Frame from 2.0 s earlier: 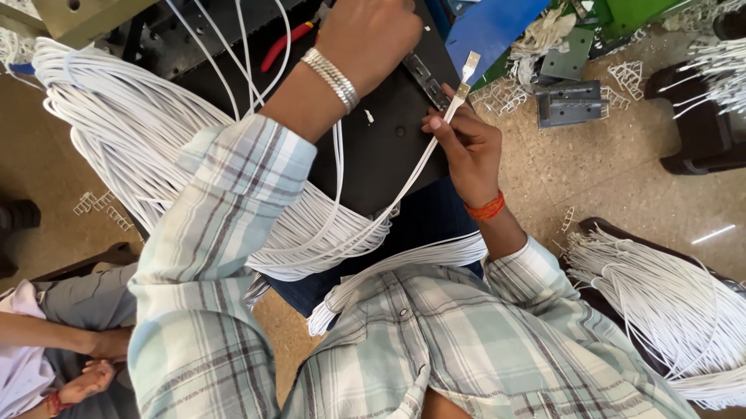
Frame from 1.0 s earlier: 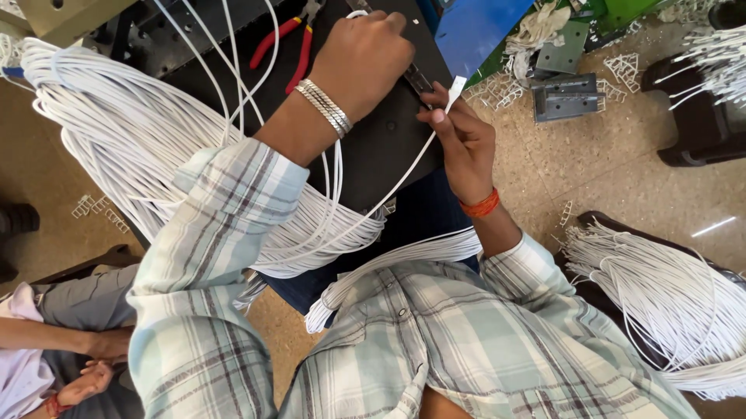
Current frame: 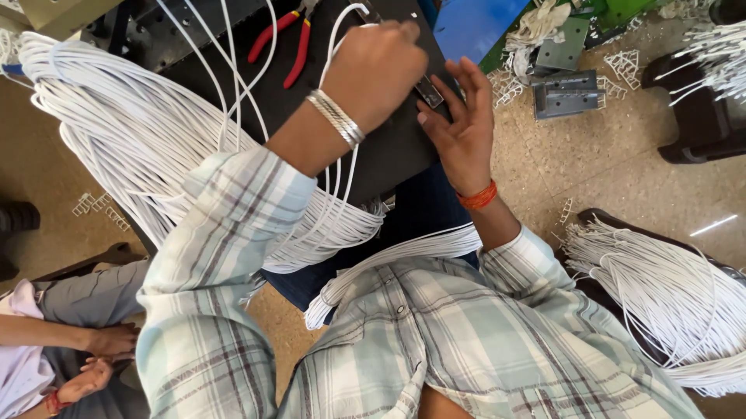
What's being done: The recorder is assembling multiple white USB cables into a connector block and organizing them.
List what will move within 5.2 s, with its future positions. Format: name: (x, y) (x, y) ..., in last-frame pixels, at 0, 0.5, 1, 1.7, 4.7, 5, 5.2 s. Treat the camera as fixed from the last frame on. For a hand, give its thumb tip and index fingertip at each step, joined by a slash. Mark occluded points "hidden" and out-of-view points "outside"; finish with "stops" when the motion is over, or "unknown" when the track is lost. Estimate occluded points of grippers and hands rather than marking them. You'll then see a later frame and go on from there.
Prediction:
slotted metal connector bar: (424, 86) (429, 90) (429, 90) (431, 98) (366, 96) stops
white plastic runner frame: hidden hidden hidden hidden outside (168, 1) outside
bunch of white USB cables: (233, 76) (233, 76) (233, 76) (233, 76) (233, 76) (233, 76) (279, 99)
left hand: (405, 65)/(402, 65) (415, 63)/(409, 66) (419, 68)/(410, 71) (422, 95)/(418, 74) outside (108, 43)/(88, 31) outside
right hand: (422, 118)/(464, 62) (425, 119)/(465, 62) (425, 119)/(464, 63) (426, 109)/(435, 62) outside outside outside

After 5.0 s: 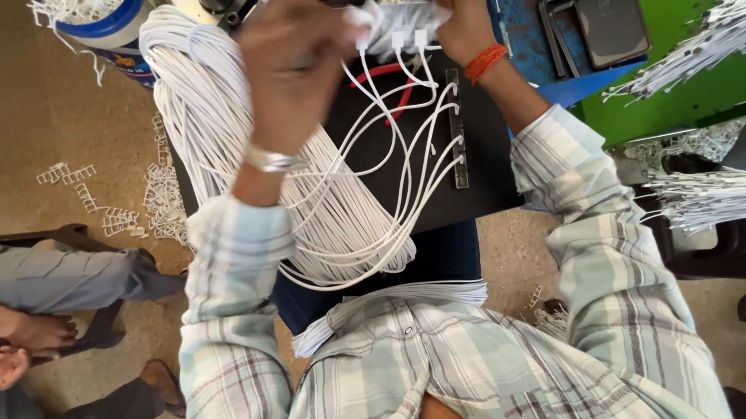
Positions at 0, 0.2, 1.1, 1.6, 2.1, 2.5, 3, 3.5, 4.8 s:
red-handled cutting pliers: (394, 84) (394, 84) (394, 84) (394, 84) (394, 84) (394, 84) (390, 27) (398, 18) (360, 18)
slotted metal connector bar: hidden (378, 17) (446, 45) (519, 59) (499, 104) stops
white plastic runner frame: (394, 19) (17, 17) hidden hidden hidden hidden hidden hidden hidden
bunch of white USB cables: (390, 111) (402, 116) (351, 160) (148, 309) (237, 222) hidden hidden hidden hidden
left hand: (326, 30)/(323, 16) (77, 24)/(123, 21) (341, 126)/(369, 134) (114, 314)/(148, 294) (94, 287)/(99, 291) (371, 94)/(360, 76) (349, 26)/(331, 19) (332, 5)/(325, 26) (336, 11)/(342, 23)
right hand: outside/(443, 1) (432, 3)/(441, 22) (413, 39)/(436, 51) (518, 74)/(537, 83) (510, 129)/(525, 139) (518, 105)/(523, 104) (416, 23)/(426, 34) outside/(391, 26) outside/(361, 18)

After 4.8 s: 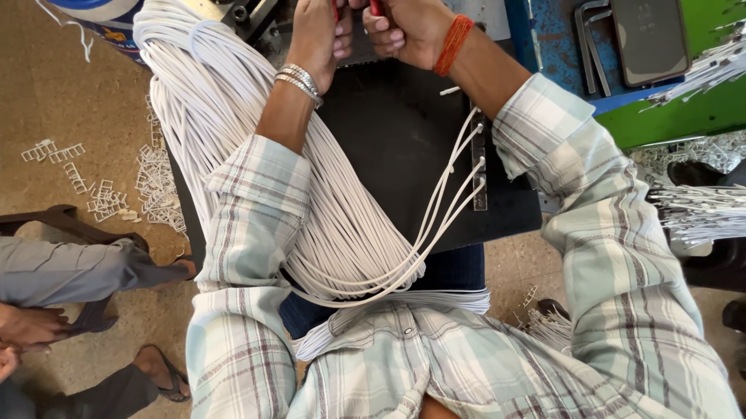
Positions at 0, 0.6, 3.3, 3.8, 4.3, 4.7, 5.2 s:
red-handled cutting pliers: (359, 7) (409, 74) stops
left hand: outside/(338, 11) (398, 57)/(379, 88) outside outside outside (325, 303)/(331, 295) (298, 242)/(294, 228)
right hand: outside/(360, 9) (514, 73)/(499, 76) unknown

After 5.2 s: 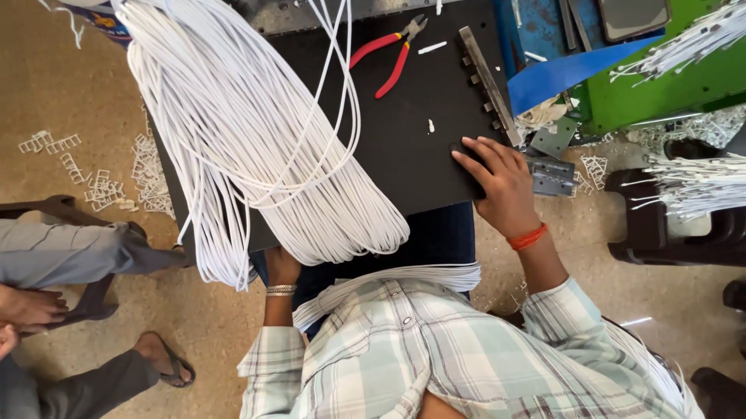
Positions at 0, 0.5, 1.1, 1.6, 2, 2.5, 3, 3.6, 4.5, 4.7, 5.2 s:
slotted metal connector bar: (490, 85) (490, 85) (474, 86) (470, 86) (470, 91) (488, 81) (488, 81) (488, 81) (488, 81) (488, 81) (489, 69)
bunch of white USB cables: hidden hidden (275, 249) (267, 244) (285, 277) (357, 256) (390, 207) (478, 173) (464, 185) stops
left hand: (288, 234)/(285, 220) (310, 266)/(307, 243) (297, 251)/(287, 251) (279, 252)/(272, 252) (285, 272)/(288, 270) (320, 234)/(342, 233) (352, 197)/(383, 208) (484, 183)/(484, 167) (494, 99)/(494, 100) (500, 122)/(498, 99) (462, 48)/(465, 33)
right hand: (473, 184)/(456, 154) (503, 120)/(523, 92) (486, 131)/(493, 118) (484, 132)/(492, 117) (472, 140)/(481, 121) (415, 299)/(407, 286) (445, 262)/(439, 239) (480, 184)/(484, 165) (490, 145)/(471, 140) (491, 146)/(477, 143) (507, 136)/(485, 141)

